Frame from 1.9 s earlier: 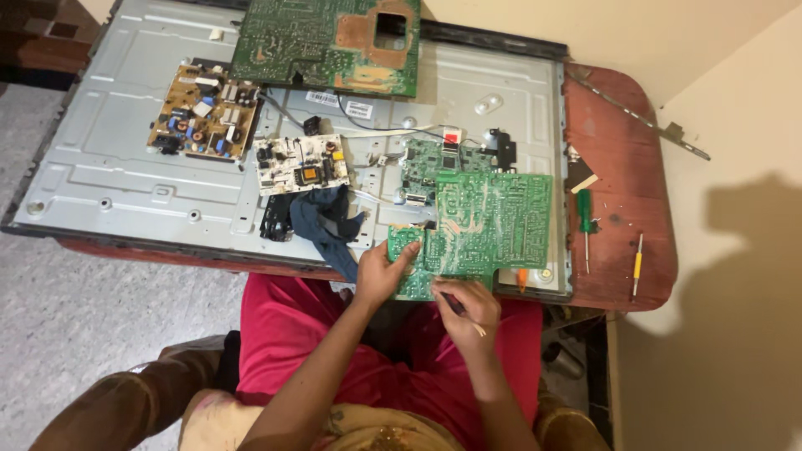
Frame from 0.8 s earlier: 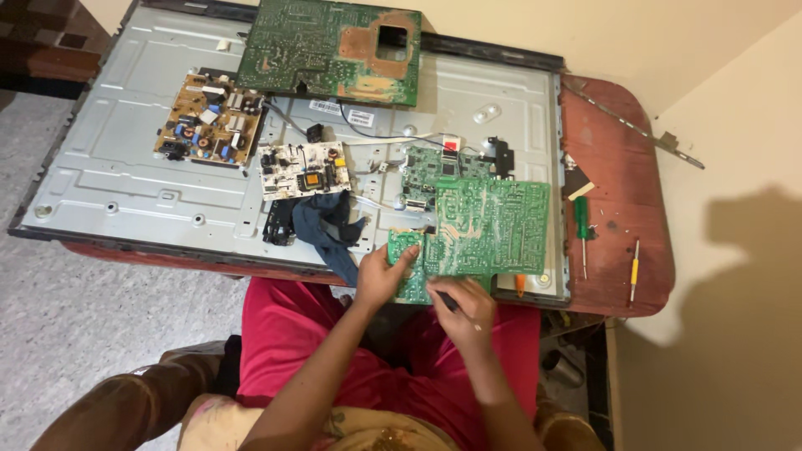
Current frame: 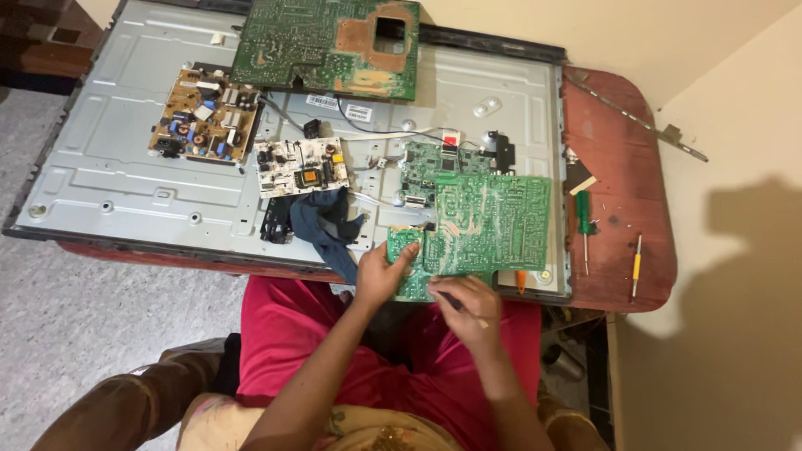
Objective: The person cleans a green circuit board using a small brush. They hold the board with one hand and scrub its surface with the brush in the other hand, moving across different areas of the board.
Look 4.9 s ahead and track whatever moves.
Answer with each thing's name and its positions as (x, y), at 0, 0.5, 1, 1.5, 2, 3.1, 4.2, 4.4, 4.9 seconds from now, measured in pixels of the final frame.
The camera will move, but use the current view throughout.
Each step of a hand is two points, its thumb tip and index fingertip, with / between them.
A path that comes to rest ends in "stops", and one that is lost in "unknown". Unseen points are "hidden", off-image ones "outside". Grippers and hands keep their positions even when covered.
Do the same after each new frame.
small dark-handled tool: (454, 302) (448, 305) (437, 309) (450, 306) (446, 306) (453, 305) (440, 305) (441, 305) (447, 303)

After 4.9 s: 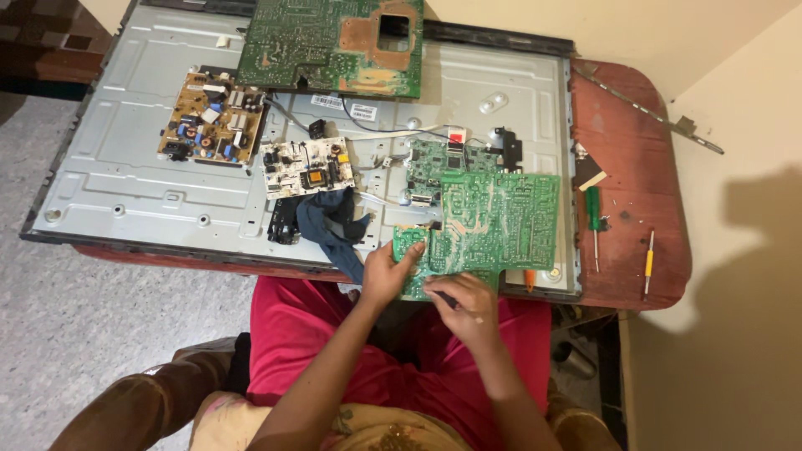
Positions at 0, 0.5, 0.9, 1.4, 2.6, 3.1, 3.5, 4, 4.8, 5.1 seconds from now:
small dark-handled tool: (450, 301) (461, 306) (457, 313) (455, 302) (453, 307) (462, 299) (566, 302) hidden hidden hidden
orange toothbrush: (530, 278) (530, 278) (530, 278) (530, 278) (530, 278) (530, 278) (530, 278) (573, 290) (465, 316) (459, 313)
right hand: (430, 289)/(431, 285) (435, 296)/(438, 291) (433, 299)/(436, 294) (435, 294)/(437, 290) (432, 291)/(436, 287) (450, 284)/(453, 279) (560, 291)/(563, 277) (592, 314)/(593, 311) (494, 323)/(488, 317) (499, 325)/(495, 319)

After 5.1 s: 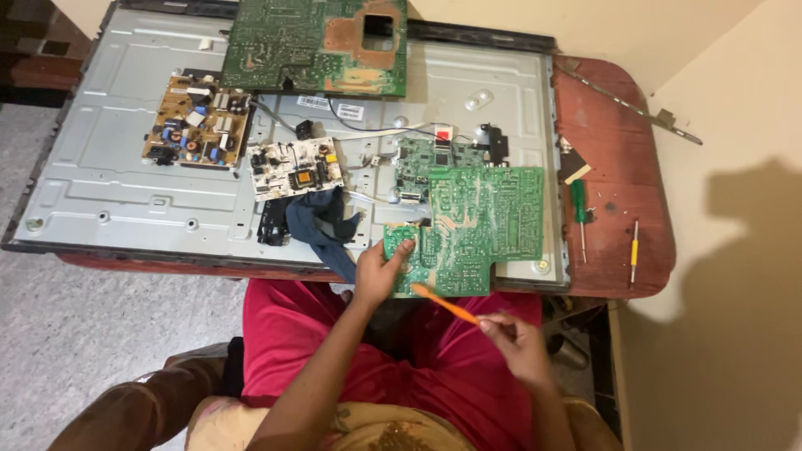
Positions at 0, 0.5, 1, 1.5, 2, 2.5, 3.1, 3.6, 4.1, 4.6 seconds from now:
small dark-handled tool: hidden hidden hidden hidden hidden (440, 302) (436, 303) (434, 302) (425, 322) (432, 320)
orange toothbrush: (451, 307) (477, 282) (468, 286) (572, 243) (520, 271) stops
right hand: (491, 318)/(487, 312) (496, 315)/(489, 312) (496, 314)/(490, 308) (575, 261)/(580, 256) (594, 276)/(570, 271) (420, 294)/(418, 282) (417, 290)/(415, 282) (416, 290)/(412, 283) (409, 300)/(404, 294) (412, 297)/(408, 292)

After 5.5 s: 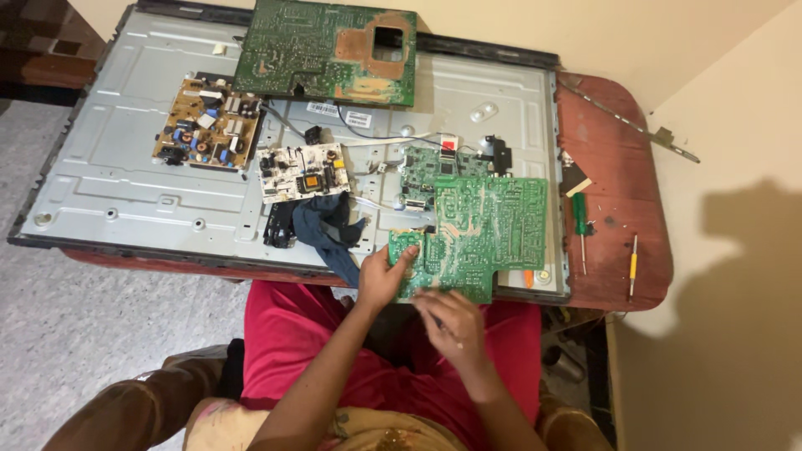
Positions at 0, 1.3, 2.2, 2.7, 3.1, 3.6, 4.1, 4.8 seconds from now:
small dark-handled tool: (440, 323) (434, 318) (432, 310) (431, 311) (434, 311) (439, 313) (437, 314) (455, 299)
right hand: (417, 299)/(413, 298) (416, 303)/(413, 295) (411, 299)/(410, 296) (410, 297)/(410, 293) (416, 294)/(416, 292) (417, 299)/(414, 295) (418, 298)/(414, 296) (432, 293)/(432, 285)

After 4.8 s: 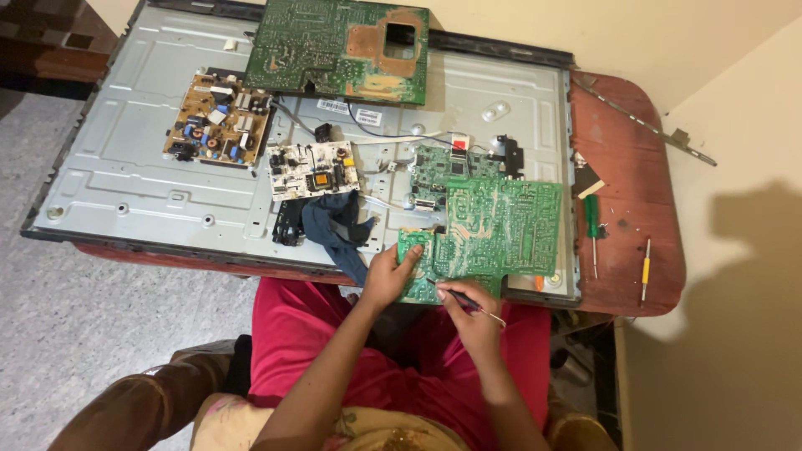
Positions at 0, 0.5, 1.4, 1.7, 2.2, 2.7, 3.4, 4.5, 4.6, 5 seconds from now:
small dark-handled tool: (465, 301) (453, 299) (447, 303) (438, 300) (445, 303) (453, 310) (445, 311) (443, 309) (449, 313) (453, 316)
right hand: (442, 294)/(441, 286) (431, 291)/(433, 285) (430, 293)/(434, 290) (423, 292)/(427, 288) (424, 292)/(427, 288) (431, 297)/(433, 288) (429, 301)/(429, 295) stops

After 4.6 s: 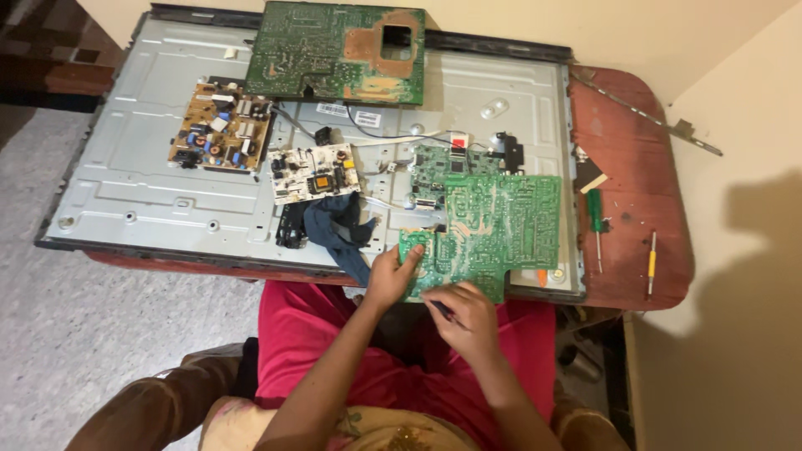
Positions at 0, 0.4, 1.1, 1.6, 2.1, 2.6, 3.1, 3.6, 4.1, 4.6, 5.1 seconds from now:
small dark-handled tool: (445, 309) (449, 312) (441, 310) (451, 312) (445, 310) (437, 319) (441, 316) (459, 316) (461, 317) (457, 317) (458, 306)
right hand: (424, 301)/(425, 296) (425, 300)/(425, 295) (421, 300)/(421, 296) (429, 300)/(428, 296) (426, 298)/(427, 295) (421, 306)/(419, 301) (421, 301)/(421, 298) (437, 306)/(438, 301) (442, 303)/(444, 298) (443, 301)/(444, 295) (444, 295)/(446, 290)

